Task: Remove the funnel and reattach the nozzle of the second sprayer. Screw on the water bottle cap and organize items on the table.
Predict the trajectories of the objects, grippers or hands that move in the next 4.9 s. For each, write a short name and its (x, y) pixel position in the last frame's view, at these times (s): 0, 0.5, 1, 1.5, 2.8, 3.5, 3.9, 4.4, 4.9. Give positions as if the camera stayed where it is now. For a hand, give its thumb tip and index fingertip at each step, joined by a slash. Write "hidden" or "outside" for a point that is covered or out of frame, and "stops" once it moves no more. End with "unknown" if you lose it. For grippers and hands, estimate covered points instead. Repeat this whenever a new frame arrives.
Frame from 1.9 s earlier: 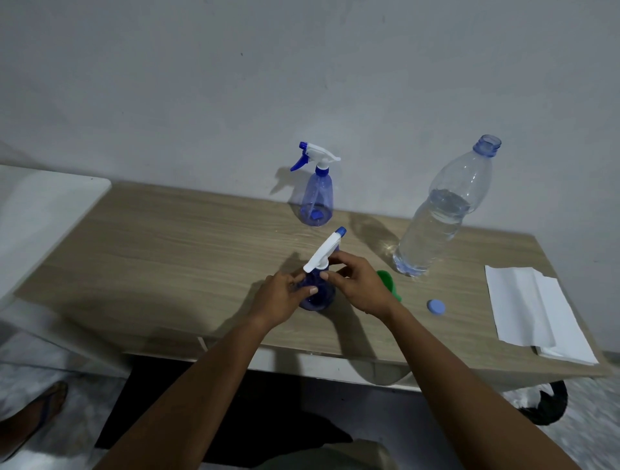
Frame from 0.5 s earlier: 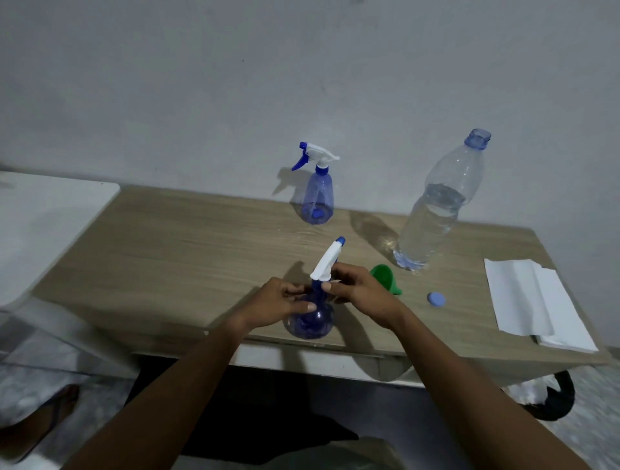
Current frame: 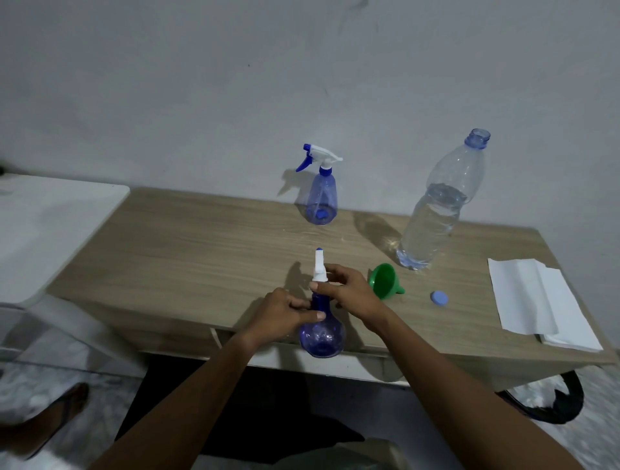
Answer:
round blue spray bottle with white nozzle: (321, 319) (317, 322) (316, 321) (318, 319) (358, 214) (361, 200) (380, 183) stops
light blue bottle cap: (439, 298) (439, 298) (439, 298) (439, 298) hidden hidden hidden (444, 295) (492, 218)
left hand: (322, 316)/(321, 309) (319, 313)/(316, 313) (319, 313)/(316, 312) (320, 309)/(318, 309) (353, 243)/(352, 217) (352, 228)/(352, 211) (366, 229)/(363, 214) (463, 220)/(431, 188) (468, 206)/(427, 176)
right hand: (311, 283)/(316, 266) (307, 279)/(308, 279) (307, 280)/(307, 278) (309, 277)/(310, 277) (364, 212)/(367, 198) (364, 213)/(363, 198) (379, 226)/(381, 211) (436, 300)/(436, 286) (480, 224)/(478, 220)

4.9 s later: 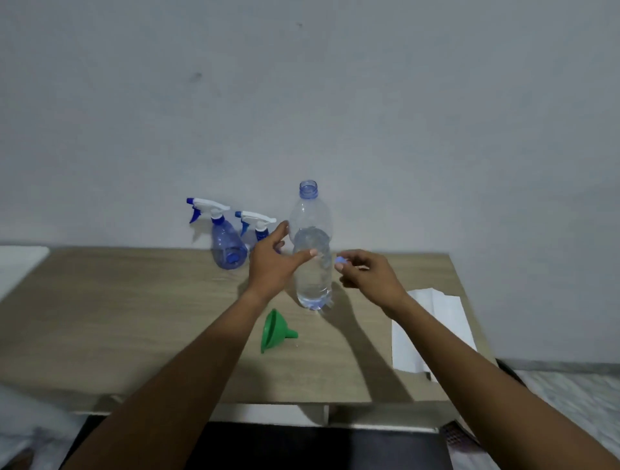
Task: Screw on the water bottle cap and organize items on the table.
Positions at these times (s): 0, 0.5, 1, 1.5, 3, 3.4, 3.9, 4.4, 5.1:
light blue bottle cap: (340, 261) (308, 180) (304, 185) (304, 185) (310, 189) (311, 189) (311, 188) (311, 189) (317, 185)
left hand: (317, 251)/(288, 222) (314, 218)/(307, 192) (311, 221)/(302, 195) (311, 221)/(303, 195) (314, 217)/(306, 196) (314, 222)/(310, 198) (311, 219)/(305, 197) (297, 254)/(280, 236) (277, 351)/(280, 305)
right hand: (338, 266)/(337, 262) (309, 184)/(306, 173) (308, 191)/(300, 182) (307, 189)/(298, 175) (305, 189)/(309, 186) (302, 188)/(322, 185) (300, 188)/(323, 187) (307, 221)/(326, 200) (294, 282)/(329, 254)

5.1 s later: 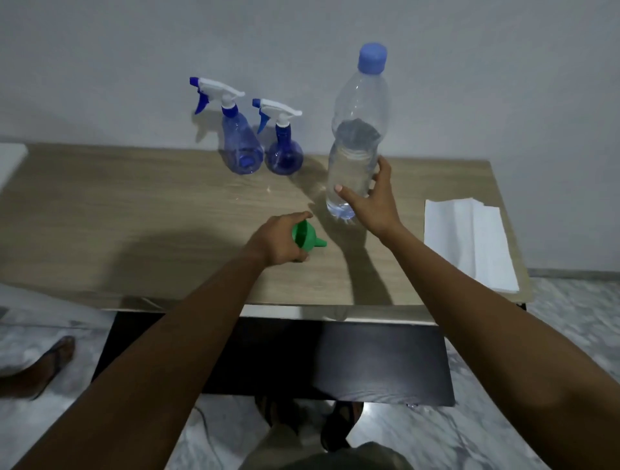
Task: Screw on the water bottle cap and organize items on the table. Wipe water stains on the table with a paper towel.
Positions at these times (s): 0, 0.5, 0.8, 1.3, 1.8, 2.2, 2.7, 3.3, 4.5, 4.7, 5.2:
large clear plastic water bottle: (356, 141) (357, 140) (358, 139) (375, 101) (373, 92) stops
light blue bottle cap: (372, 57) (373, 58) (374, 60) (391, 22) (391, 12) stops
green plastic funnel: (306, 236) (294, 227) (298, 222) (320, 175) (326, 161) stops
white paper towel sheet: (450, 235) (450, 235) (450, 235) (450, 235) (450, 235) (450, 235) (450, 235) (450, 235) (489, 246) (521, 241) (486, 195)
left hand: (309, 260)/(308, 215) (310, 244)/(287, 219) (311, 233)/(289, 215) (328, 186)/(312, 178) (328, 173)/(318, 158) (328, 173)/(316, 160) (344, 198)/(331, 176) (441, 257)/(432, 233) (476, 266)/(474, 236) (475, 266)/(474, 239) (430, 246)/(428, 224)
right hand: (332, 188)/(370, 156) (332, 184)/(365, 155) (332, 185)/(366, 149) (351, 140)/(382, 115) (348, 131)/(379, 101) (347, 134)/(381, 101) (374, 163)/(400, 139) (469, 237)/(482, 241) (543, 234)/(541, 239) (583, 215)/(580, 214) (529, 188)/(516, 178)

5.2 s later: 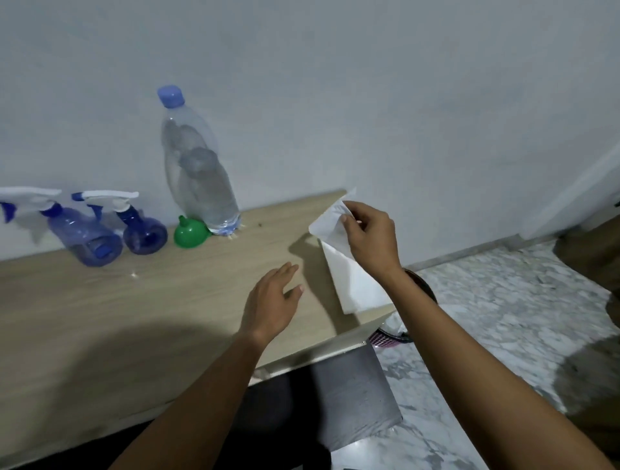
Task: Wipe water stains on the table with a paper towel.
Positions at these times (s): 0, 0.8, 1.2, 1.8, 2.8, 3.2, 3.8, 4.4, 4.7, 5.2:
white paper towel sheet: (334, 225) (79, 267) (88, 292) (105, 289) (183, 308) (192, 317) (202, 326) (188, 308) (145, 286) (84, 299)
left hand: (300, 286)/(296, 265) (75, 376)/(60, 341) (67, 375)/(56, 342) (72, 375)/(57, 341) (166, 390)/(144, 339) (167, 391)/(145, 339) (167, 391)/(145, 339) (152, 387)/(132, 338) (81, 409)/(55, 358) (71, 411)/(53, 359)
right hand: (349, 217)/(337, 211) (63, 303)/(57, 290) (63, 319)/(74, 298) (77, 330)/(89, 298) (176, 354)/(181, 317) (197, 359)/(191, 329) (207, 320)/(195, 323) (174, 339)/(183, 309) (129, 314)/(140, 288) (68, 327)/(75, 300)

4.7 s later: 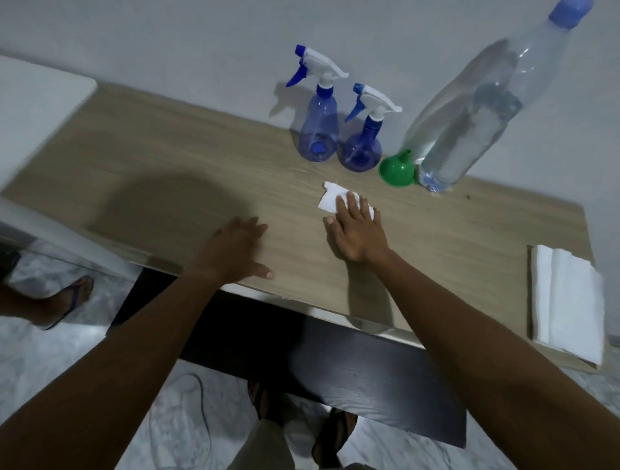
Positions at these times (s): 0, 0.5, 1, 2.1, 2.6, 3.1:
white paper towel sheet: (340, 200) (286, 181) (301, 253) (420, 279) outside outside
left hand: (274, 275)/(263, 222) (271, 273)/(264, 222) (279, 278)/(273, 225) (382, 303)/(369, 267) outside (602, 357)/(595, 294)
right hand: (331, 219)/(341, 199) (282, 202)/(288, 181) (298, 279)/(306, 252) (431, 292)/(417, 286) outside outside

